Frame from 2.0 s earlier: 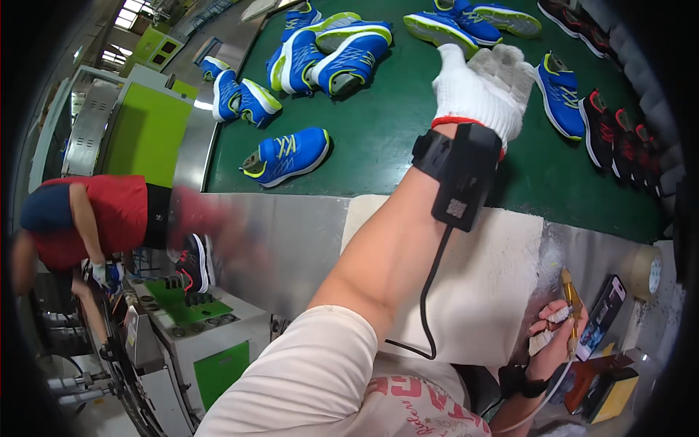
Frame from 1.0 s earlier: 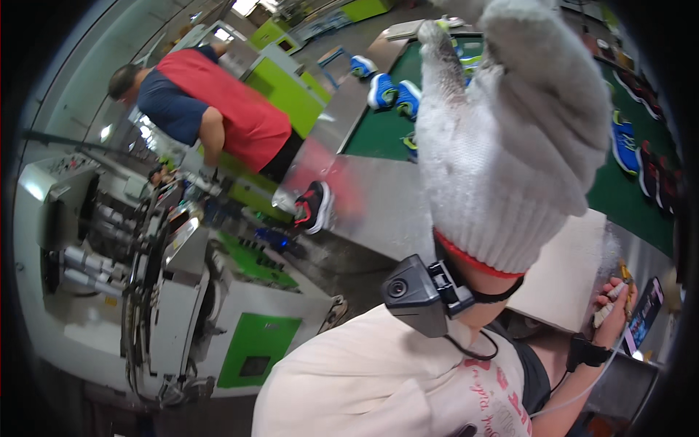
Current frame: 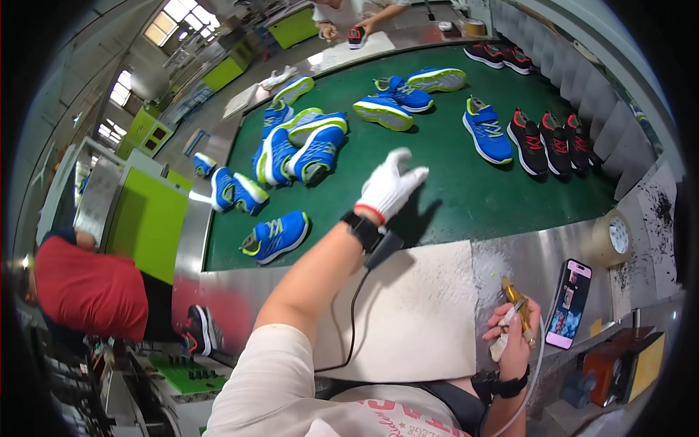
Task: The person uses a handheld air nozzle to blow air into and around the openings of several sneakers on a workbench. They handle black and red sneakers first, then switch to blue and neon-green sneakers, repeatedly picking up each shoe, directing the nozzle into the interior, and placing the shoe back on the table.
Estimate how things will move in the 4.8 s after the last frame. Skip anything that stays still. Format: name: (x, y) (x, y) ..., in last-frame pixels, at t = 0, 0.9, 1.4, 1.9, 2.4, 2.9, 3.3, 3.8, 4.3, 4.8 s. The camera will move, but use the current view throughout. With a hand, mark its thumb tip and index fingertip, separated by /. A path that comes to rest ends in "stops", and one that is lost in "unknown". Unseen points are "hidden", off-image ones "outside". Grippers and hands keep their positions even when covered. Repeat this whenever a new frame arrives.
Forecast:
brass air nozzle with hose: (519, 308) (504, 316) (452, 356) (453, 343) (454, 349) (436, 372) (446, 409) (496, 398) (467, 395) (464, 382)
blue and neon-green sneaker: (383, 113) (370, 285) (412, 327) (402, 308) (364, 311) (373, 330) (398, 328) (430, 316) (426, 291) (425, 282)
left hand: (423, 171)/(404, 153) (325, 240)/(319, 224) (406, 333)/(421, 282) (390, 261)/(399, 231) (324, 255)/(342, 250) (329, 356)/(356, 354) (375, 374)/(412, 377) (473, 347)/(498, 346) (445, 318)/(471, 331) (445, 310)/(471, 319)
right hand: (516, 312)/(518, 296) (495, 324)/(507, 298) (449, 430)/(465, 352) (455, 405)/(462, 339) (481, 380)/(458, 359) (421, 406)/(440, 365) outside/(448, 403) outside/(495, 404) (453, 435)/(475, 385) (434, 424)/(476, 379)

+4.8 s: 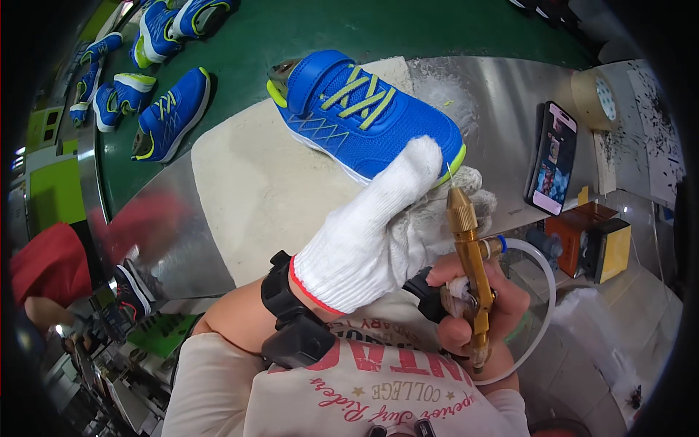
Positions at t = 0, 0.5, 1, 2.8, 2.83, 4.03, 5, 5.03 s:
brass air nozzle with hose: (472, 265) (474, 276) (478, 199) (451, 265) (453, 256) (407, 268) (495, 295) (489, 296)
blue and neon-green sneaker: (366, 120) (366, 119) (278, 91) hidden hidden hidden hidden hidden
blue and neon-green sneaker: (173, 115) (173, 115) (173, 115) (319, 205) (319, 198) (299, 220) (402, 197) (401, 192)
left hand: (420, 147)/(457, 163) (416, 155)/(455, 171) (227, 125)/(283, 110) (350, 241)/(371, 127) (357, 223)/(377, 117) (247, 271)/(287, 254) (454, 193)/(493, 200) (451, 184)/(494, 197)
right hand: (443, 340)/(488, 259) (442, 343)/(482, 271) (482, 253)/(487, 201) (444, 393)/(464, 259) (445, 386)/(467, 251) (388, 308)/(398, 256) (476, 350)/(491, 294) (464, 346)/(487, 287)

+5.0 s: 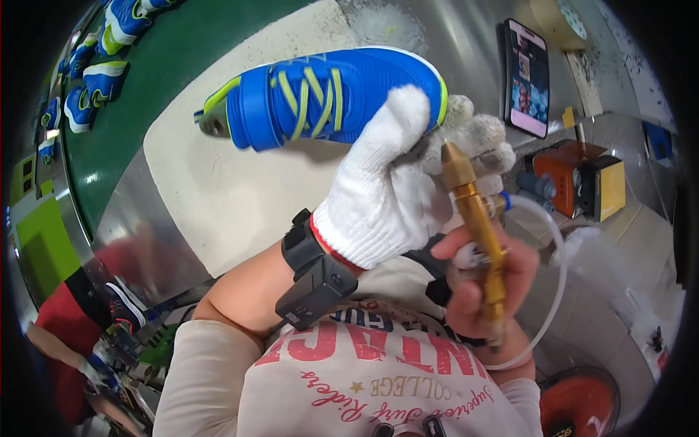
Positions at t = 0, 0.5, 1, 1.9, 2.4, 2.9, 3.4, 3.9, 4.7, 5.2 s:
brass air nozzle with hose: (478, 226) (480, 123) (445, 101) (432, 108) (430, 105) (411, 228) (410, 109) (382, 152) (360, 250) (486, 230)
blue and neon-green sneaker: (322, 101) (222, 25) hidden hidden hidden hidden hidden hidden hidden hidden
blue and neon-green sneaker: hidden hidden hidden hidden outside (255, 154) (279, 89) (230, 93) (263, 160) (324, 124)
left hand: (394, 91)/(457, 105) (211, 75)/(235, 68) unknown
right hand: (459, 293)/(474, 217) (478, 159)/(473, 121) (437, 120)/(434, 104) (417, 129)/(428, 104) (410, 123)/(426, 76) (463, 361)/(419, 168) (433, 277)/(416, 85) (442, 237)/(384, 137) (349, 286)/(343, 222) (502, 278)/(487, 211)

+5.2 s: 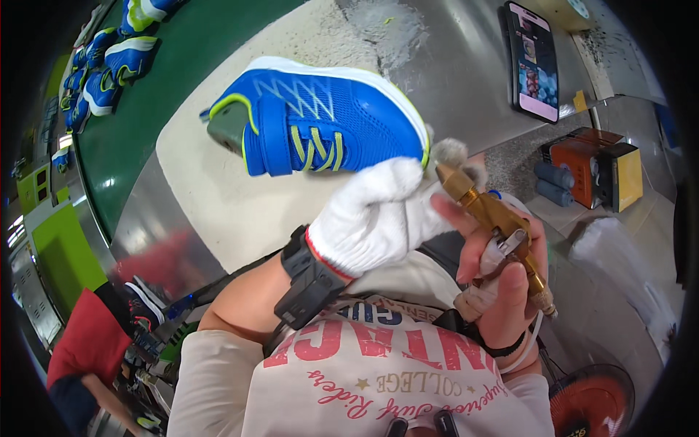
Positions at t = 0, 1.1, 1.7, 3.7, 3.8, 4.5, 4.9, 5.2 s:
brass air nozzle with hose: (495, 224) (427, 76) (441, 86) (404, 154) (402, 151) (401, 272) (505, 237) (495, 213)
blue and neon-green sneaker: outside outside outside (244, 150) (240, 156) (284, 171) (348, 136) (348, 91)
left hand: (399, 163)/(446, 136) outside outside (150, 109)/(182, 94) (149, 127)/(181, 110) (266, 242)/(332, 216) (426, 181)/(464, 150) (429, 96)/(476, 100)
right hand: (511, 276)/(497, 203) (427, 90)/(430, 66) (424, 105)/(430, 62) (465, 202)/(403, 149) (463, 192)/(399, 147) (390, 338)/(382, 249) (546, 298)/(502, 214) (465, 315)/(496, 199)

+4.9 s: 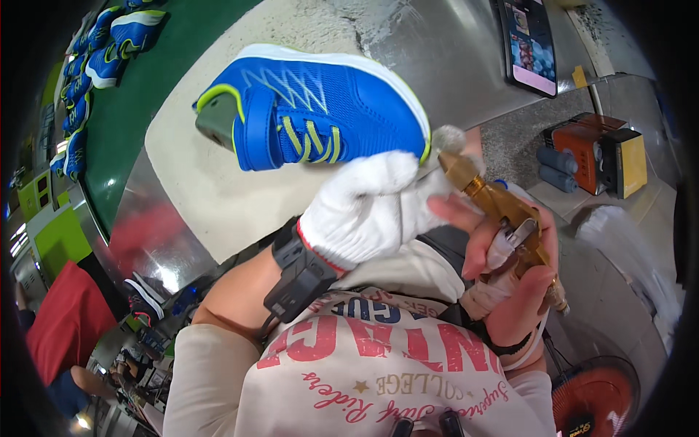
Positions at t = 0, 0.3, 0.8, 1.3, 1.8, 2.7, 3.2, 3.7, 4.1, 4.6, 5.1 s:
brass air nozzle with hose: (500, 216) (488, 189) (441, 72) (432, 53) (429, 54) (383, 103) (366, 155) (372, 152) (385, 247) (503, 222) (487, 134)
blue and neon-green sneaker: (315, 109) (314, 66) outside hidden hidden hidden hidden hidden hidden hidden hidden
blue and neon-green sneaker: outside outside outside outside outside (292, 117) (256, 123) (247, 167) (268, 149) (316, 110) (264, 32)
left hand: (406, 153)/(451, 123) (404, 63)/(460, 67) (210, 40)/(250, 31) outside outside (214, 94)/outside (147, 55)/(190, 30) (168, 201)/(204, 178) (243, 229)/(315, 204) (411, 146)/(448, 104) (330, 64)/(364, 66)
right hand: (549, 286)/(498, 192) (455, 305)/(488, 173) (452, 112)/(438, 64) (440, 70)/(434, 51) (429, 71)/(431, 45) (424, 340)/(389, 70) (420, 274)/(362, 134) (403, 204)/(365, 137) (372, 323)/(363, 223) (525, 301)/(501, 198) (486, 225)/(488, 116)

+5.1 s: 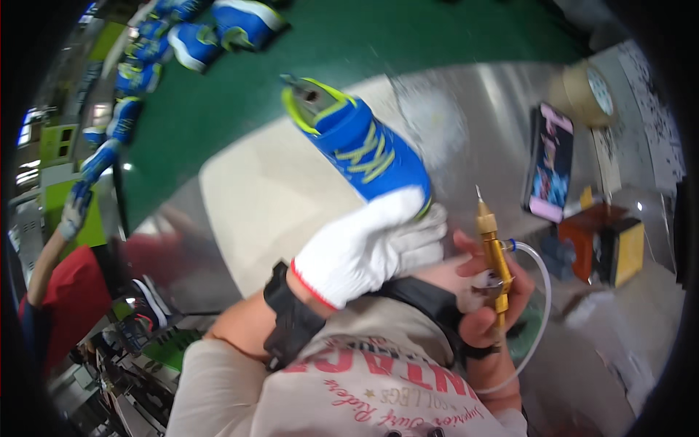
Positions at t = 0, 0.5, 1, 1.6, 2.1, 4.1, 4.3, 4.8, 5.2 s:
brass air nozzle with hose: (496, 265) (469, 167) (482, 166) hidden hidden (435, 210) (454, 194) (413, 218) (413, 226)
blue and neon-green sneaker: (360, 147) outside outside outside outside outside outside outside hidden
blue and neon-green sneaker: (249, 23) (249, 23) outside (162, 119) (244, 331) (312, 181) (329, 172) (309, 164) (295, 195)
left hand: (401, 187)/(422, 189) outside (306, 9)/outside (199, 93)/(184, 83) (268, 259)/(208, 214) (349, 170)/(355, 104) (360, 158)/(370, 98) (279, 115)/(295, 85) (211, 143)/(237, 130)
right hand: (481, 327)/(501, 249) (481, 189)/(469, 160) (490, 182)/(482, 155) (481, 174)/(475, 150) (459, 184)/(470, 146) (472, 307)/(440, 178) (487, 310)/(454, 169) (436, 294)/(414, 201) (448, 264)/(411, 212)

